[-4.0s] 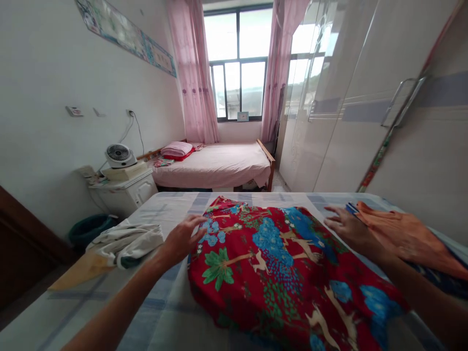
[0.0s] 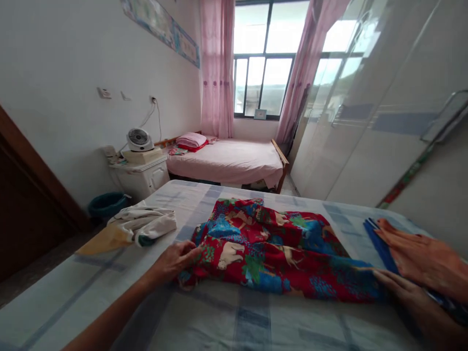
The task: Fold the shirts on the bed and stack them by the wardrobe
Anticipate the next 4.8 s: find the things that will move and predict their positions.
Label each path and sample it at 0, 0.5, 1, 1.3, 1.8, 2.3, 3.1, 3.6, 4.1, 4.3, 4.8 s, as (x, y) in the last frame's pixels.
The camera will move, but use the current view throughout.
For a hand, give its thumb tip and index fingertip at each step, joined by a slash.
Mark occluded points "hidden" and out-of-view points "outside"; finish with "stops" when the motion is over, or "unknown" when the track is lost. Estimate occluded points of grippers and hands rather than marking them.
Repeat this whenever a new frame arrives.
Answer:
red animal-print shirt: (271, 252) (268, 252) (270, 260) (269, 259) (264, 252) (274, 242) (271, 241) (271, 241) (271, 241) (271, 240) (269, 234)
left hand: (202, 247)/(199, 253) (205, 252)/(202, 255) (197, 269)/(199, 259) (202, 224)/(198, 224) (230, 196)/(227, 200) (221, 180)/(222, 178) (235, 216)/(233, 208) (236, 217)/(234, 208) (236, 217)/(234, 208) (234, 202)/(232, 201) unknown

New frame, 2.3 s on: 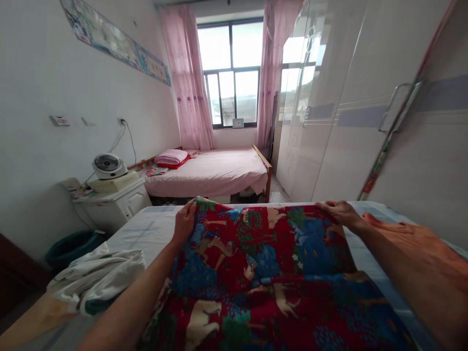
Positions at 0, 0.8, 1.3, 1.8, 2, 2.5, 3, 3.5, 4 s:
red animal-print shirt: (263, 268) (261, 265) (261, 265) (261, 265) (260, 264) (259, 255) (267, 292) (267, 295) (266, 303)
left hand: (194, 204)/(197, 199) (218, 241)/(215, 231) (219, 242)/(216, 231) (219, 242)/(216, 231) (215, 225)/(213, 222) unknown
right hand: (318, 202)/(323, 213) (311, 234)/(313, 224) (305, 229)/(308, 219) (299, 230)/(302, 221) (305, 226)/(299, 222) (312, 223)/(304, 221) (333, 238)/(330, 237) (346, 264)/(340, 262) (341, 262)/(333, 258)

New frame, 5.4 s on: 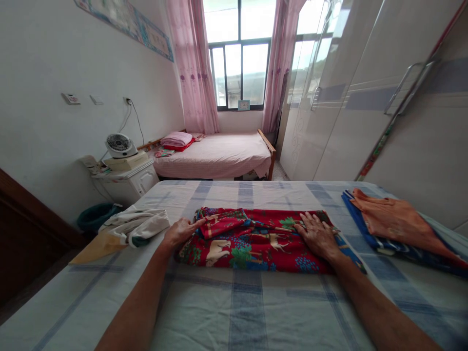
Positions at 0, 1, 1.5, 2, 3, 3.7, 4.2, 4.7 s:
red animal-print shirt: (263, 240) (262, 239) (273, 236) (311, 242) (300, 244) (305, 240) (302, 227) (321, 210)
left hand: (205, 222)/(194, 233) (211, 226)/(207, 233) (237, 197)/(235, 198) (295, 224)/(294, 219) (278, 224)/(268, 210) (281, 225)/(278, 214) (276, 225)/(266, 209) unknown
right hand: (298, 226)/(300, 216) (267, 241)/(262, 226) (294, 223)/(283, 214) unknown

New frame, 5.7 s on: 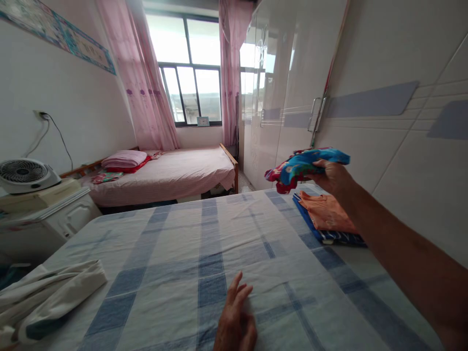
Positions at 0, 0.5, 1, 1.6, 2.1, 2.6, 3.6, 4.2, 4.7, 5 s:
red animal-print shirt: (306, 168) (338, 236) stops
white T-shirt with yellow and green sleeves: (44, 300) (44, 300) (44, 300) (99, 224) (228, 291) (232, 291) (211, 276) (221, 279) (218, 186) (219, 213)
left hand: (244, 320)/(253, 289) (249, 328)/(258, 292) (128, 280)/(134, 262) (68, 213)/(82, 208) (173, 266)/(179, 269) (180, 279)/(181, 261) outside/(174, 302) outside (103, 161)/(110, 158) (98, 229)/(112, 224)
right hand: (317, 162)/(312, 160) (364, 221)/(384, 211) (273, 231)/(275, 215) (271, 234)/(271, 221) (271, 237)/(268, 223) (250, 258)/(244, 249) (262, 249)/(256, 241) (314, 240)/(302, 230) (294, 149)/(288, 145) (306, 191)/(297, 188)

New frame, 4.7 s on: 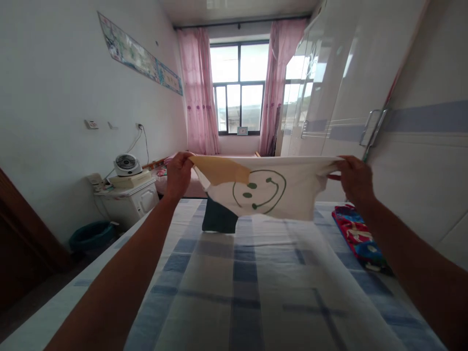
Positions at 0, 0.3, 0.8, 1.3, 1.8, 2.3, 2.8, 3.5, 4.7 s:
white T-shirt with yellow and green sleeves: (260, 187) (258, 208) (256, 251) (253, 238) (252, 233) (253, 227) (256, 257) (257, 259) (259, 255)
left hand: (196, 160)/(198, 158) (191, 199)/(195, 198) (181, 276)/(186, 277) (196, 237)/(195, 240) (195, 242)/(191, 234) (190, 222)/(187, 214) (183, 245)/(185, 238) (214, 221)/(210, 223) (211, 231)/(214, 225)
right hand: (334, 163)/(329, 159) (343, 202)/(335, 200) (345, 283)/(336, 278) (309, 225)/(308, 227) (314, 246)/(318, 249) (326, 222)/(325, 223) (328, 245)/(328, 246) (288, 224)/(285, 223) (300, 229)/(297, 221)

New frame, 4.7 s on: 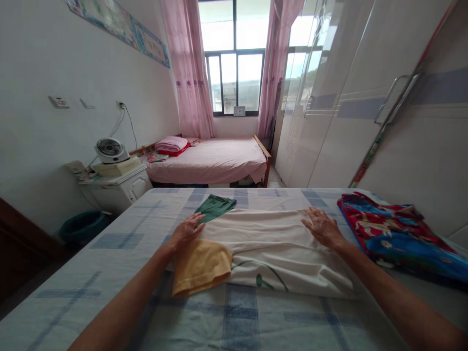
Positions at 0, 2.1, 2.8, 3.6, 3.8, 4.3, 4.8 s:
white T-shirt with yellow and green sleeves: (257, 250) (263, 261) (261, 264) (264, 266) stops
left hand: (202, 226)/(206, 218) (173, 291)/(182, 270) (166, 307)/(176, 291) (185, 249)/(186, 249) (191, 252)/(198, 239) (193, 265)/(200, 258) (189, 250)/(188, 238)
right hand: (304, 222)/(300, 212) (364, 285)/(355, 268) (362, 282)/(343, 259) (330, 252)/(328, 252) (315, 254)/(309, 237) (306, 263)/(302, 244) (226, 248)/(230, 250)

